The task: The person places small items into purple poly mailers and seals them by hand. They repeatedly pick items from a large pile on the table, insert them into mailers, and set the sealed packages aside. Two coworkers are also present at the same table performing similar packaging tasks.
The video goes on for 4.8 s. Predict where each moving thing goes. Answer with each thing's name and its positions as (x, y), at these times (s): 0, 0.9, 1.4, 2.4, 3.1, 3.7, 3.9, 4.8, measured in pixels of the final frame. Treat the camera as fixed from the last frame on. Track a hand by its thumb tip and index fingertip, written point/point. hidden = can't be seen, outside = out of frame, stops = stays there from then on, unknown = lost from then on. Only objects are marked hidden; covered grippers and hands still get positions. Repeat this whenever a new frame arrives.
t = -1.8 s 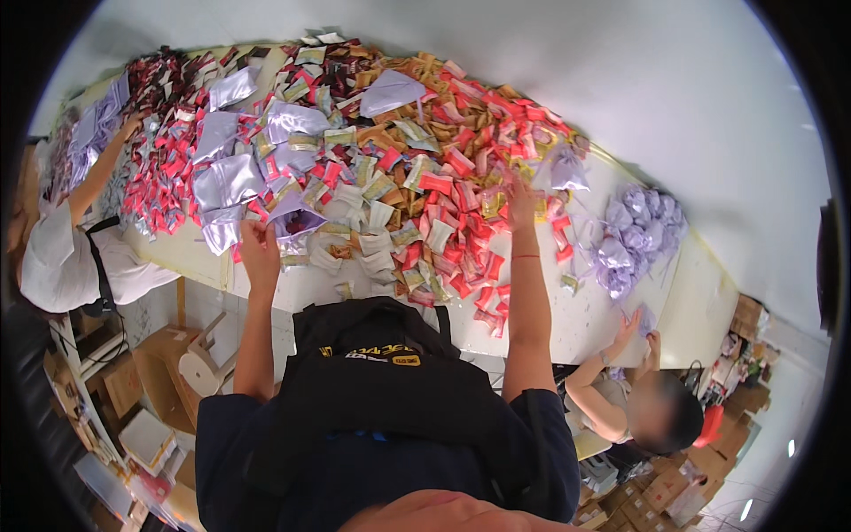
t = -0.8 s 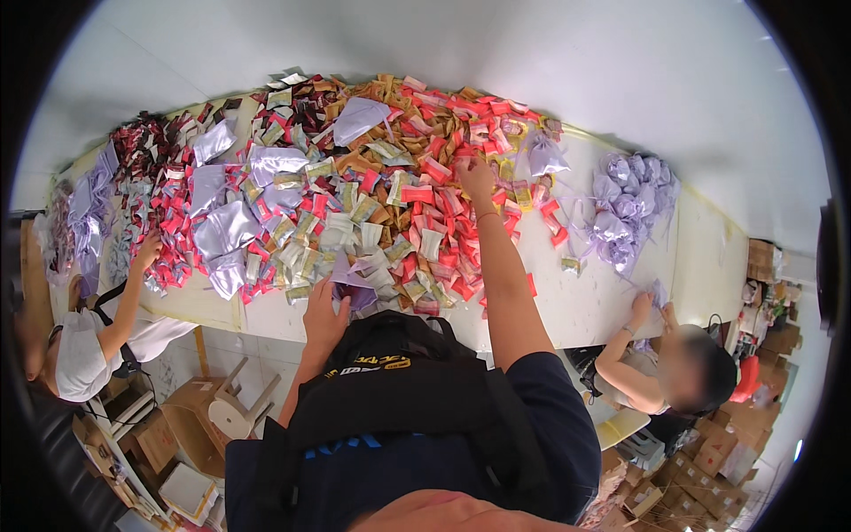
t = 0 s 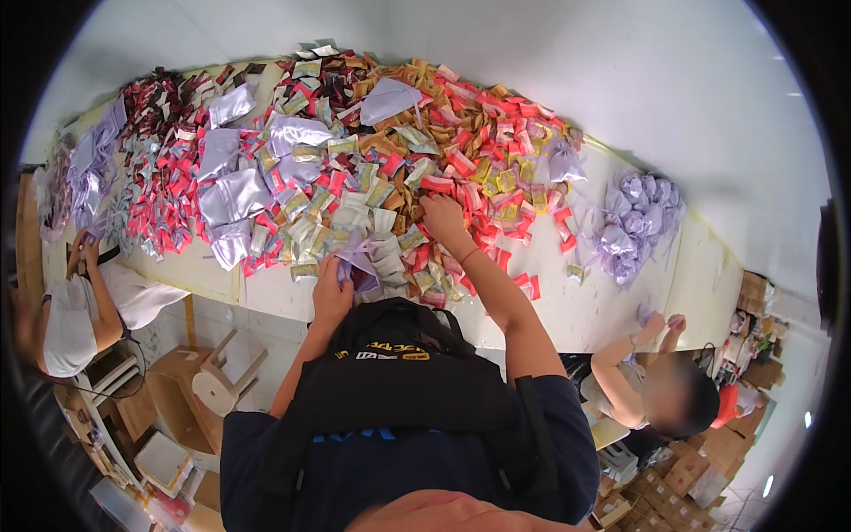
lavender satin drawstring pouch: (356, 265) (356, 261) (368, 274) (353, 285) (387, 280) (383, 282) (404, 292) (391, 285)
handful of wrapped candies: (432, 202) (461, 185) (473, 221) (413, 305) (420, 294) (413, 303) (403, 293) hidden
left hand: (344, 280)/(340, 256) (339, 270)/(344, 243) (349, 275)/(353, 247) (381, 300)/(397, 270) (390, 304)/(404, 270) (387, 303)/(402, 270) (383, 305)/(398, 272) (378, 289)/(390, 255)
right hand: (425, 211)/(427, 203) (458, 181)/(457, 176) (474, 195)/(468, 195) (393, 287)/(391, 287) (420, 275)/(415, 278) (408, 277)/(397, 278) (408, 277)/(400, 268) (386, 291)/(397, 286)

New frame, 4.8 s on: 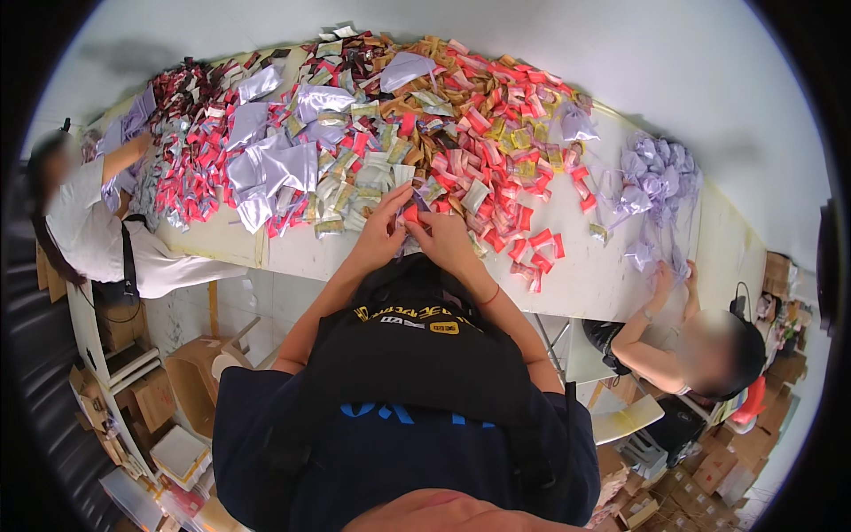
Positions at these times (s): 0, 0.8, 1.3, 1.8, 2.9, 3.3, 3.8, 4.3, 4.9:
lavender satin drawstring pouch: (412, 213) (430, 229) (416, 245) (425, 226) (562, 182) stops
lavender satin drawstring pouch: (293, 165) (293, 165) (293, 165) (293, 165) (280, 163) (347, 203) (361, 206) (370, 206) (368, 208)
handful of wrapped candies: hidden hidden hidden hidden hidden hidden (503, 159) (509, 183) (499, 202)
left hand: (399, 226)/(412, 188) (414, 248)/(445, 219) (403, 261)/(394, 239) (336, 231)/(330, 250) (280, 187)/(273, 180) (320, 183)/(315, 185) (342, 207)/(350, 207) (359, 211)/(351, 200) (355, 222)/(353, 202)
right hand: (408, 228)/(419, 226) (422, 228)/(430, 206) (440, 232)/(444, 248) (499, 223)/(492, 229) (516, 146)/(523, 134) (524, 157)/(529, 142) (496, 159)/(499, 148) (497, 180)/(497, 184) (483, 201)/(497, 203)

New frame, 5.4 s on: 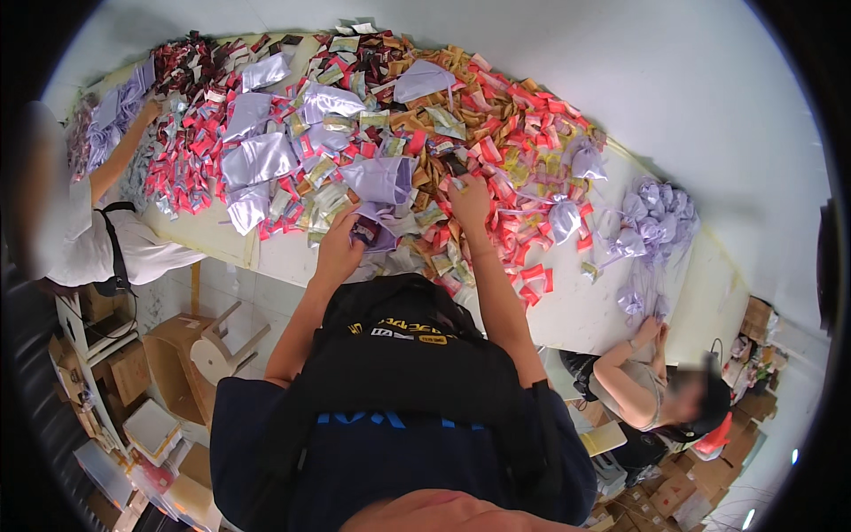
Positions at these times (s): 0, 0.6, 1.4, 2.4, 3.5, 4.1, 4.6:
lavender satin drawstring pouch: (374, 229) (390, 220) (418, 230) (429, 238) (411, 253) (417, 253) (452, 266)
handful of wrapped candies: (459, 184) (464, 191) (438, 267) (430, 256) hidden hidden hidden
left hand: (356, 241)/(360, 218) (374, 230)/(378, 206) (419, 277)/(435, 243) (412, 263)/(423, 241) (390, 277)/(386, 250) (394, 256)/(396, 267) (379, 221)/(374, 237)
right hand: (450, 185)/(461, 180) (453, 197)/(459, 201) (440, 244)/(434, 234) (430, 258)/(435, 252) (433, 257)/(426, 253) (426, 253)/(438, 263) (534, 271)/(524, 287)

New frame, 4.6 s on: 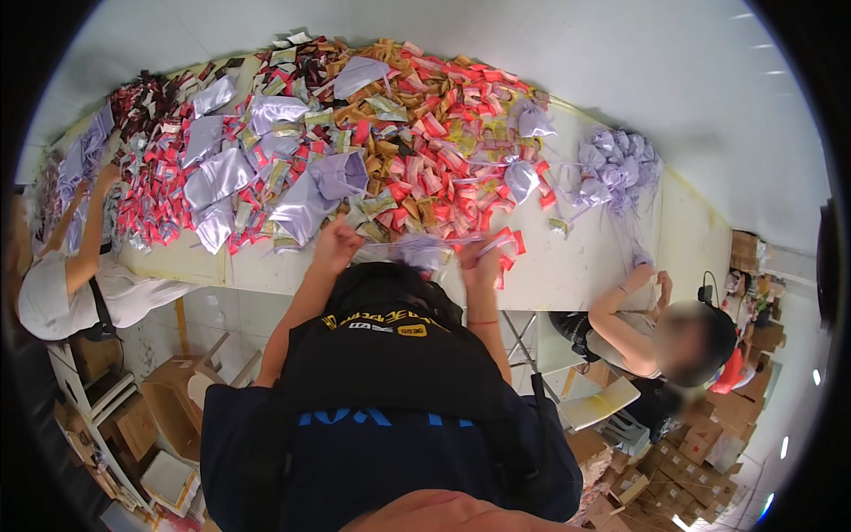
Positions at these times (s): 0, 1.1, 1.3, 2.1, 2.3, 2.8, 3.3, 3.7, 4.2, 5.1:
lavender satin drawstring pouch: (420, 250) (569, 156) stops
lavender satin drawstring pouch: (340, 174) (337, 235) (343, 238) (342, 237) (345, 237) (345, 232) (339, 215) (357, 204) (381, 215) (390, 243)
handful of wrapped candies: hidden hidden (383, 209) (479, 151) (465, 137) (407, 144) (404, 168) (393, 245) (395, 231) hidden
left hand: (337, 211)/(335, 228) (312, 222)/(304, 219) (320, 225)/(311, 223) (324, 240)/(327, 225) (334, 242)/(330, 224) (330, 243)/(330, 213) (329, 230)/(324, 198) (372, 245)/(378, 209) (379, 248)/(388, 215) (369, 263)/(373, 248)
right hand: (497, 231)/(490, 247) (379, 214)/(381, 199) (381, 216)/(383, 205) (461, 148)/(479, 148) (455, 143)/(477, 140) (404, 151)/(416, 139) (386, 177)/(398, 172) (376, 219)/(375, 211) (389, 230)/(389, 218) (412, 251)/(413, 243)

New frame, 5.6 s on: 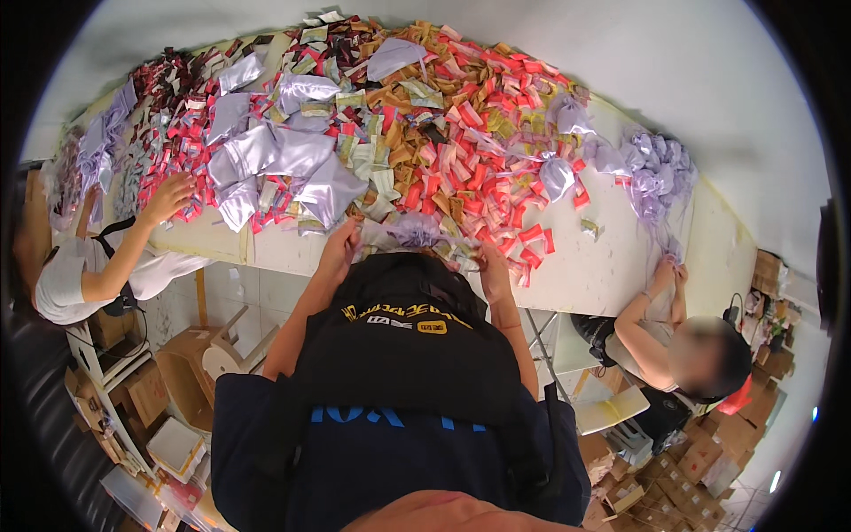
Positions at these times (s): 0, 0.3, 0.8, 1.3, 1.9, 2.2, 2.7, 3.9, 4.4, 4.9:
lavender satin drawstring pouch: (414, 231) (418, 231) (520, 190) (606, 159) stops
lavender satin drawstring pouch: (330, 190) (330, 190) (330, 189) (332, 185) (335, 183) (338, 180) (336, 180) (374, 184) (367, 186) (368, 190)
handful of wrapped candies: hidden hidden hidden (513, 144) (483, 155) (492, 154) (415, 150) (389, 227) (405, 227) (402, 237)
left hand: (354, 215)/(352, 237) (374, 206)/(369, 225) (313, 203)/(313, 205) (306, 192)/(302, 198) (316, 193)/(319, 184) (327, 193)/(323, 180) (334, 196)/(326, 178) (368, 208)/(373, 183) (362, 201)/(360, 195) (369, 224)/(363, 213)
right hand: (487, 240)/(482, 251) (477, 227)/(472, 243) (547, 158)/(552, 149) (516, 143)/(522, 137) (472, 157)/(480, 157) (491, 156)/(491, 158) (407, 167)/(413, 153) (388, 224)/(395, 231) (400, 209)/(398, 219) (399, 217)/(398, 230)

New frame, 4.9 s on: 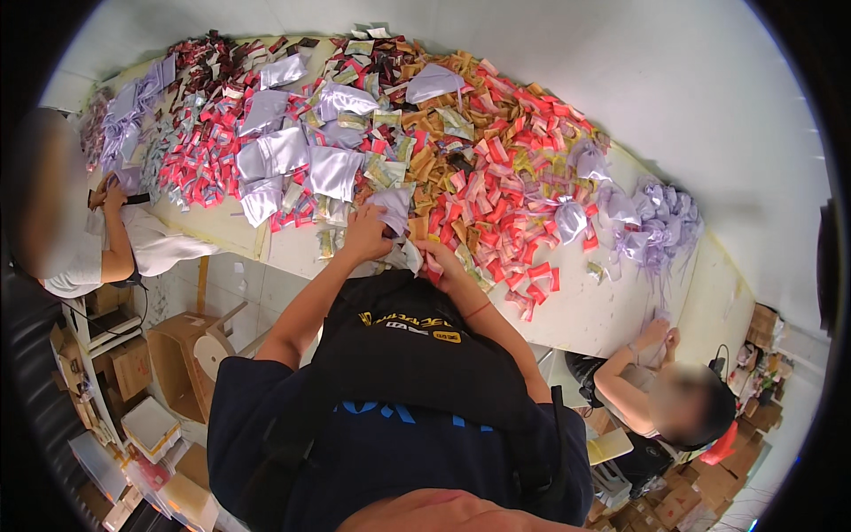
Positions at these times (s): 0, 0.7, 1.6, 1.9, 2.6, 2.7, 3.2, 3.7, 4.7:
lavender satin drawstring pouch: (391, 209) (389, 205) (402, 207) (426, 226) (411, 216) (411, 216) (420, 210) (423, 241) (618, 201)
lavender satin drawstring pouch: (334, 173) (334, 173) (334, 173) (334, 173) (334, 173) (334, 173) (334, 173) (334, 173) (390, 222)
handful of wrapped candies: (419, 258) (391, 255) (412, 222) hidden hidden hidden hidden hidden hidden
left hand: (387, 242)/(383, 230) (372, 236)/(379, 217) (400, 233)/(410, 194) (418, 254)/(438, 219) (390, 220)/(391, 189) (388, 220)/(378, 205) (372, 210)/(368, 228) (354, 202)/(354, 219) (372, 212)/(369, 210)
right hand: (419, 239)/(417, 251) (381, 248)/(378, 254) (414, 216)/(409, 205) (425, 240)/(429, 235) (422, 211)/(424, 206) (421, 208)/(423, 208) (466, 214)/(465, 231) (513, 237)/(513, 253) (527, 177)/(534, 173)

